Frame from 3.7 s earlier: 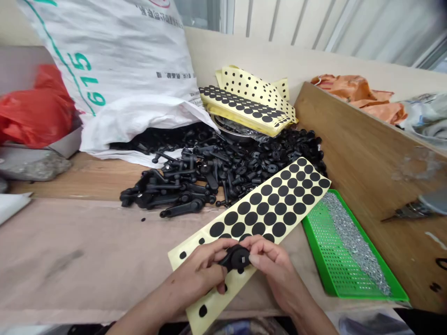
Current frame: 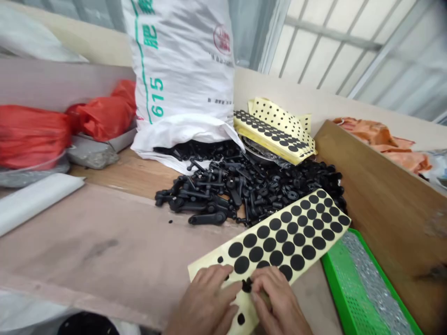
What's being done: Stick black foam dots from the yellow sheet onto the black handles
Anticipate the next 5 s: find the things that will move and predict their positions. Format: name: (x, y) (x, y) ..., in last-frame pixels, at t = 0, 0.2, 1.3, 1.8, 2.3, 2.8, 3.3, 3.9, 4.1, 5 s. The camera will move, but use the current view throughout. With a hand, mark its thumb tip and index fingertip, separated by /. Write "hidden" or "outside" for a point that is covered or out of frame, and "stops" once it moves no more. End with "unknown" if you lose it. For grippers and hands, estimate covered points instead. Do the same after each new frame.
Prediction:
black plastic crank handle: (208, 219) (210, 216) (239, 268) (250, 270) (251, 272) (251, 272) (250, 273) (251, 270) (251, 270) (245, 302)
black foam dot: (248, 285) (247, 291) (271, 271) (264, 268) (264, 270) (264, 270) (263, 270) (262, 270) (261, 270) (253, 299)
left hand: (231, 293)/(239, 281) (206, 233)/(217, 224) (251, 267)/(254, 247) (257, 279)/(260, 256) (251, 280)/(256, 254) (248, 281)/(258, 256) (249, 280)/(258, 256) (257, 270)/(258, 262) (260, 268)/(259, 266) (249, 298)/(248, 296)
right hand: (258, 288)/(255, 299) (260, 296)/(258, 303) (282, 270)/(285, 279) (277, 267)/(280, 278) (277, 269)/(281, 278) (275, 266)/(278, 276) (274, 267)/(277, 277) (272, 269)/(275, 279) (270, 272)/(275, 281) (262, 292)/(247, 288)

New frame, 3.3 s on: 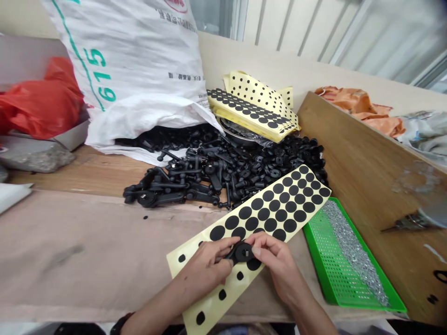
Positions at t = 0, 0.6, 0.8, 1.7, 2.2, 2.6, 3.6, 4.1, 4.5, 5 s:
black plastic crank handle: (233, 256) (234, 254) (234, 253) (226, 285) hidden hidden hidden hidden hidden hidden
black plastic crank handle: (161, 198) (161, 198) (161, 198) (161, 198) (161, 198) (161, 198) (161, 198) (155, 196) (168, 225) (183, 243)
black foam dot: (244, 252) (243, 252) (242, 252) (232, 281) hidden hidden hidden hidden hidden hidden
left hand: (230, 263)/(241, 239) (238, 253)/(242, 245) (241, 251)/(241, 249) (227, 281)/(229, 279) unknown
right hand: (253, 248)/(257, 256) (251, 250)/(255, 258) (251, 252)/(255, 260) (240, 274)/(225, 272) (238, 244)/(229, 246) (236, 243)/(227, 246) (231, 246)/(229, 258) unknown

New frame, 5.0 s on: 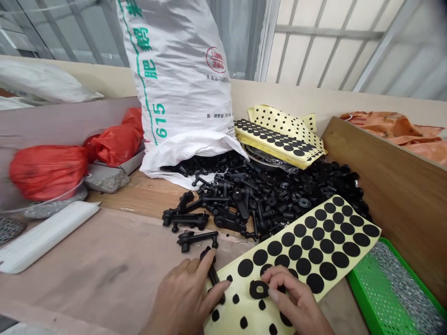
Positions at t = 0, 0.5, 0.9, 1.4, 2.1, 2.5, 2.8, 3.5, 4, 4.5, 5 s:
black plastic crank handle: (213, 274) (238, 286) (248, 290) (251, 293) (253, 293) (253, 294) (256, 297) (248, 306) (240, 321) hidden hidden
black foam dot: (259, 289) (273, 288) (270, 289) (268, 290) (265, 291) (264, 294) (267, 298) (258, 301) (247, 317) hidden hidden
left hand: (215, 276)/(213, 254) (241, 300)/(247, 274) (257, 299)/(261, 274) (254, 305)/(262, 273) (261, 292)/(262, 277) (268, 296)/(269, 296) (269, 294)/(271, 293) (270, 312)/(267, 294) (259, 327)/(259, 307) outside (250, 317)/(250, 288)
right hand: (270, 287)/(271, 298) (283, 287)/(286, 297) (282, 291)/(286, 302) (279, 292)/(283, 302) (277, 293)/(280, 304) (277, 298)/(280, 310) (285, 293)/(275, 299) (267, 298)/(250, 288) (258, 321)/(245, 296) (257, 277)/(251, 270) (256, 278)/(250, 274)

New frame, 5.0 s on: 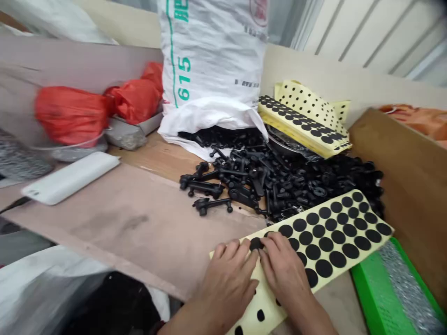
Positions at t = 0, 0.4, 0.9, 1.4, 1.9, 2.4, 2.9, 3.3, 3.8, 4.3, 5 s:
black plastic crank handle: (212, 204) (212, 204) (212, 204) (212, 204) (212, 204) (233, 227) (252, 226) (258, 248) (264, 255) (261, 262) (261, 264)
black foam dot: (256, 245) (256, 245) (256, 245) (256, 245) (256, 248) (278, 246) (281, 247) (288, 251) (281, 254) (278, 258) (276, 259)
left hand: (256, 277)/(258, 255) (258, 271)/(259, 249) (258, 271)/(259, 247) (258, 271)/(259, 248) (239, 252)/(250, 243) (230, 229)/(239, 239) (250, 231)/(255, 219) (273, 260)/(270, 239) (277, 265)/(281, 246) (276, 257)/(277, 248) (273, 256)/(278, 253)
right hand: (265, 248)/(259, 244) (269, 245)/(261, 246) (269, 241)/(263, 244) (269, 241)/(265, 248) (267, 253)/(267, 261) (286, 249)/(289, 257) (291, 248)/(294, 255) (301, 256)/(304, 263) (294, 258)/(299, 265) (289, 261)/(295, 268) (288, 263)/(293, 271)

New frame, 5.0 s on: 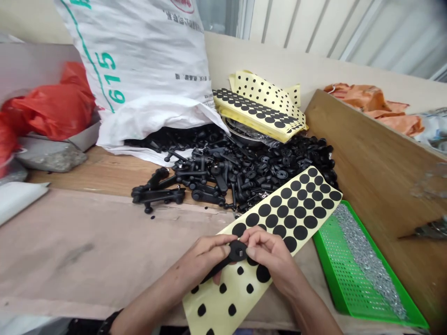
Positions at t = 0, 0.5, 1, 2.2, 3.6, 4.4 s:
left hand: (233, 250)/(242, 244) (235, 240)/(240, 250) (233, 244)/(241, 252) (238, 249)/(240, 246) (203, 315)/(218, 290) (259, 291)/(260, 270)
right hand: (247, 252)/(252, 258) (246, 252)/(250, 257) (248, 252)/(253, 257) (246, 254)/(250, 258) (273, 269)/(264, 269) (272, 265)/(268, 275)

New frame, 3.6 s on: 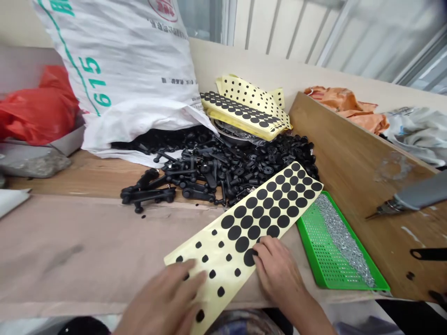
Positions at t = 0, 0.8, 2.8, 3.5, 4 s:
black plastic crank handle: (147, 180) (147, 180) (169, 195) (223, 246) (224, 248)
black foam dot: (250, 258) (250, 258) (256, 250) (241, 234) (241, 237)
left hand: (195, 299)/(208, 275) (248, 275)/(249, 258) (170, 199)/(176, 189) (230, 244)/(238, 225) (231, 249)/(241, 228)
right hand: (260, 255)/(253, 256) (259, 251)/(255, 260) (266, 246)/(269, 253) (251, 236)/(257, 242) (250, 240)/(256, 245)

